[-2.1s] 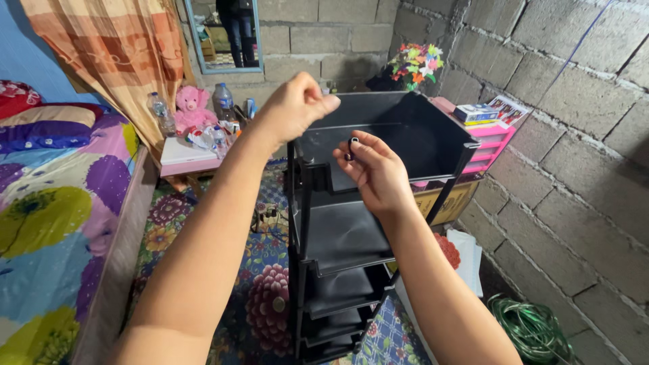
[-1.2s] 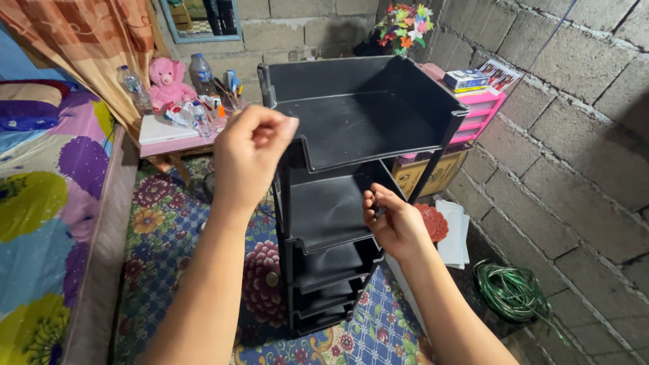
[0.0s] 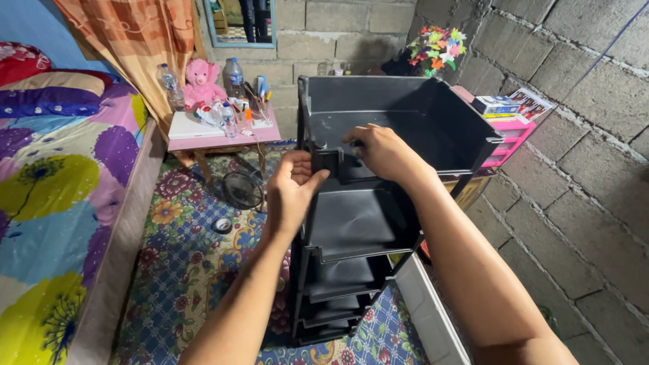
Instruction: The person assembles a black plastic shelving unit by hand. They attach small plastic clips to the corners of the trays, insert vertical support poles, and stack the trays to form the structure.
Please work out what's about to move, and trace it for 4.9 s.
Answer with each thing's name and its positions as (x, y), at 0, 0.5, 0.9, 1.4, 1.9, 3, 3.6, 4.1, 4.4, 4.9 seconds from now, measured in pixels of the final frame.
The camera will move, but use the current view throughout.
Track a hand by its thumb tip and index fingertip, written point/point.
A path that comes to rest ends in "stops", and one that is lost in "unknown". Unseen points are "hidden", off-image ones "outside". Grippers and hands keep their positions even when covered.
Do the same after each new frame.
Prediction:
black plastic shelving unit: (360, 208) (355, 204) (357, 208) (355, 209) (356, 209) (375, 204) (381, 202) (395, 197) (397, 200) (396, 204)
left hand: (325, 172)/(307, 157) (321, 169)/(310, 160) (326, 172)/(314, 162) (325, 171)/(314, 163) (323, 171)/(311, 162) (360, 195)/(358, 192) (485, 172)/(466, 156) (485, 165)/(463, 163) stops
right hand: (356, 152)/(348, 140) (355, 127)/(354, 120) (323, 145)/(315, 135) (323, 150)/(309, 137) (347, 127)/(337, 113) (497, 129)/(492, 118) (507, 139)/(495, 132) (512, 138)/(498, 131) (514, 139)/(495, 129) (503, 142)/(492, 130)

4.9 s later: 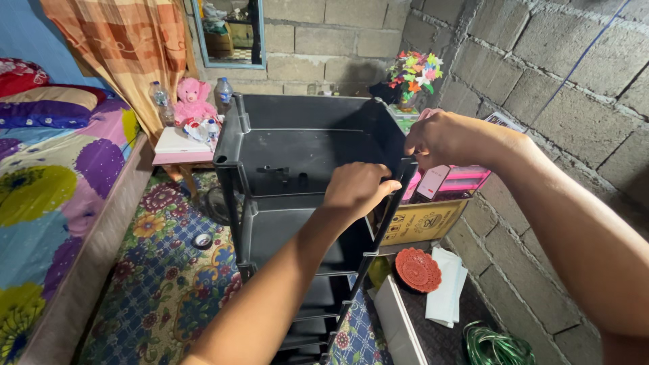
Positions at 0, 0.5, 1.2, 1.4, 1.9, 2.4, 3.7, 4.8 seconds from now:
black plastic shelving unit: (299, 223) (298, 217) (299, 215) (298, 213) (299, 210) (301, 204) (295, 203) (298, 212)
left hand: (401, 187)/(385, 182) (402, 190)/(385, 184) (400, 187)/(382, 186) (400, 186)/(382, 182) (391, 196)/(377, 191) (366, 194)/(368, 194) (361, 197)/(363, 198) (365, 197)/(364, 191)
right hand: (421, 164)/(412, 152) (426, 158)/(412, 153) (426, 164)/(413, 157) (426, 159)/(417, 150) (381, 160)/(369, 157) (385, 103)/(385, 90) (384, 99)/(381, 92) (388, 123)/(383, 114)

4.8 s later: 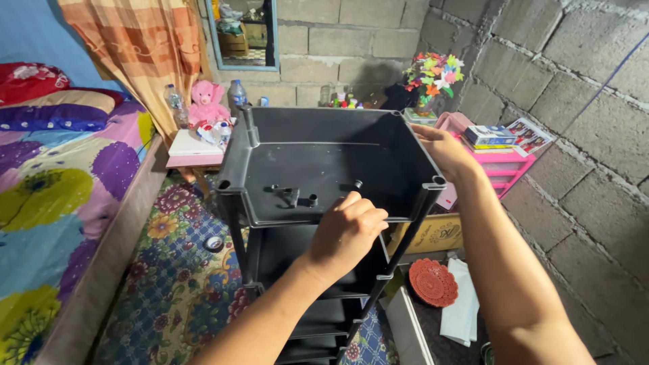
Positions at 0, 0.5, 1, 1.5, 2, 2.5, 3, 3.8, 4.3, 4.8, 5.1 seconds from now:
small black plastic cap: hidden hidden hidden hidden hidden hidden hidden (410, 106) (416, 104) (407, 126) (406, 124)
right hand: (410, 139)/(405, 129) (406, 139)/(402, 132) (417, 128)/(401, 128) (414, 124)/(405, 126) (412, 122)/(403, 123) (407, 128)/(399, 126) (406, 128)/(399, 126) (412, 110)/(409, 108) (417, 108)/(414, 108) (409, 128)/(400, 128) (408, 130)/(402, 127)

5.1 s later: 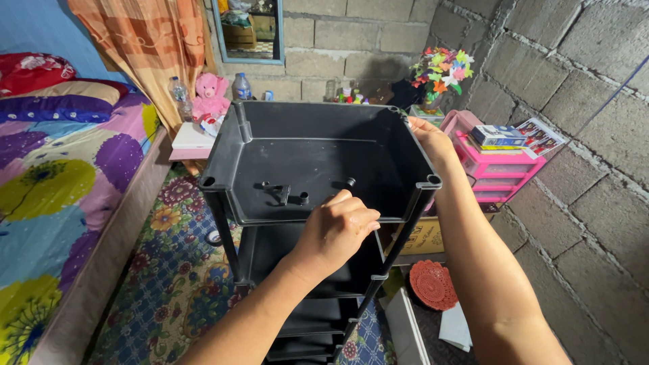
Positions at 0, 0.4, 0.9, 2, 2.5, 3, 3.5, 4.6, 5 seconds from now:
black plastic shelving unit: (294, 238) (294, 238) (295, 239) (294, 239) (293, 240) (294, 240) (264, 247) (282, 232) (277, 236)
left hand: (374, 225)/(374, 219) (374, 225)/(374, 219) (375, 226)/(374, 221) (374, 227)/(374, 221) (372, 228)/(372, 225) (370, 230)/(367, 229) (180, 131)/(181, 122) (239, 123)/(249, 116) (233, 123)/(244, 115)
right hand: (408, 123)/(401, 121) (408, 122)/(406, 120) (412, 109)/(414, 104) (409, 114)/(404, 121) (407, 117)/(405, 119) (379, 150)/(372, 143) (327, 141)/(325, 128) (241, 110)/(229, 106) (257, 101)/(253, 97)

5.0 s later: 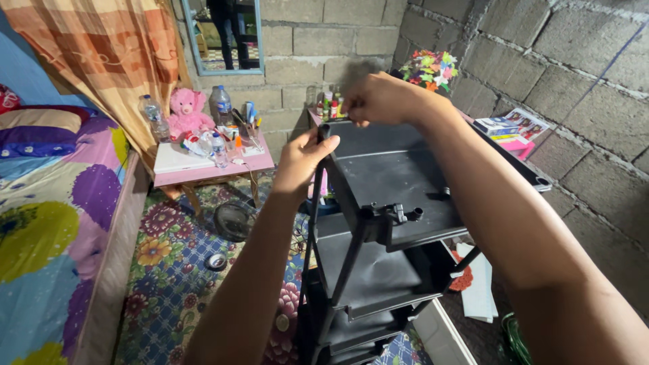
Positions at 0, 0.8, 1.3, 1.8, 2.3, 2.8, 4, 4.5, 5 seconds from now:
black plastic shelving unit: (385, 248) (462, 256) (483, 257) (472, 255) (446, 237) stops
red lace-pattern plastic basket: (460, 276) (460, 276) (460, 276) (460, 276) (460, 276) (457, 280) (529, 334) (474, 344) (461, 334)
bunch of small black plastic clips: (398, 213) (398, 213) (398, 213) (398, 213) (398, 213) (398, 213) (398, 213) (398, 213) (419, 201)
left hand: (333, 141)/(333, 132) (461, 195)/(456, 189) (436, 174)/(423, 178) (473, 206)/(448, 185) (553, 247)/(550, 219) (472, 319)/(474, 300) (494, 340)/(498, 324) (430, 359)/(432, 329) (421, 354)/(414, 309)
right hand: (356, 116)/(346, 113) (452, 176)/(463, 176) (436, 165)/(434, 173) (578, 159)/(565, 160) (484, 295)/(484, 295) (459, 304)/(455, 295) (519, 353)/(517, 348) (544, 259)/(544, 245) (423, 227)/(412, 188)

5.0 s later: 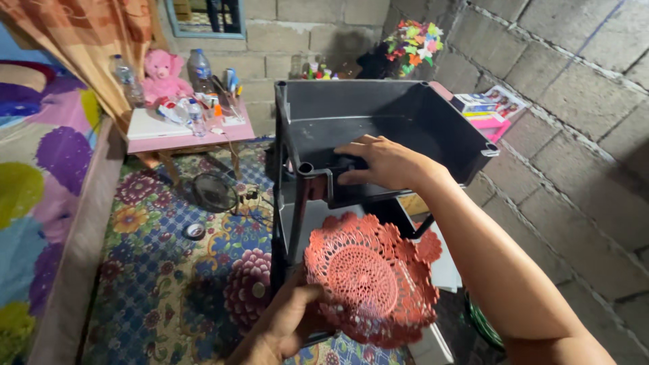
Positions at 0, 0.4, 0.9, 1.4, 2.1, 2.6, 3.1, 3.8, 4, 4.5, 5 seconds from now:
red lace-pattern plastic basket: (369, 279) (373, 256) (388, 251) (392, 251) (395, 262) (394, 256) (387, 258) (406, 265) (438, 269) (495, 322) (474, 353)
bunch of small black plastic clips: (348, 164) (356, 167) (372, 179) (380, 171) (378, 238) (370, 258) (363, 260) (385, 268) (409, 262) (464, 320) (459, 352)
left hand: (328, 293)/(333, 259) (334, 275)/(337, 244) (346, 267)/(348, 240) (344, 272)/(352, 260) (346, 277)/(347, 241) (343, 275)/(339, 253) (336, 280)/(341, 246) (351, 287)/(364, 270) (370, 289)/(373, 274) (434, 327)/(435, 313) (439, 349)/(440, 343)
right hand: (343, 185)/(340, 151) (357, 183)/(358, 169) (366, 202)/(361, 185) (371, 185)/(365, 179) (370, 249)/(358, 245) (356, 168)/(343, 149) (346, 176)/(333, 162) (417, 252)/(402, 236) (482, 242)/(474, 221) (528, 350)/(515, 349) outside

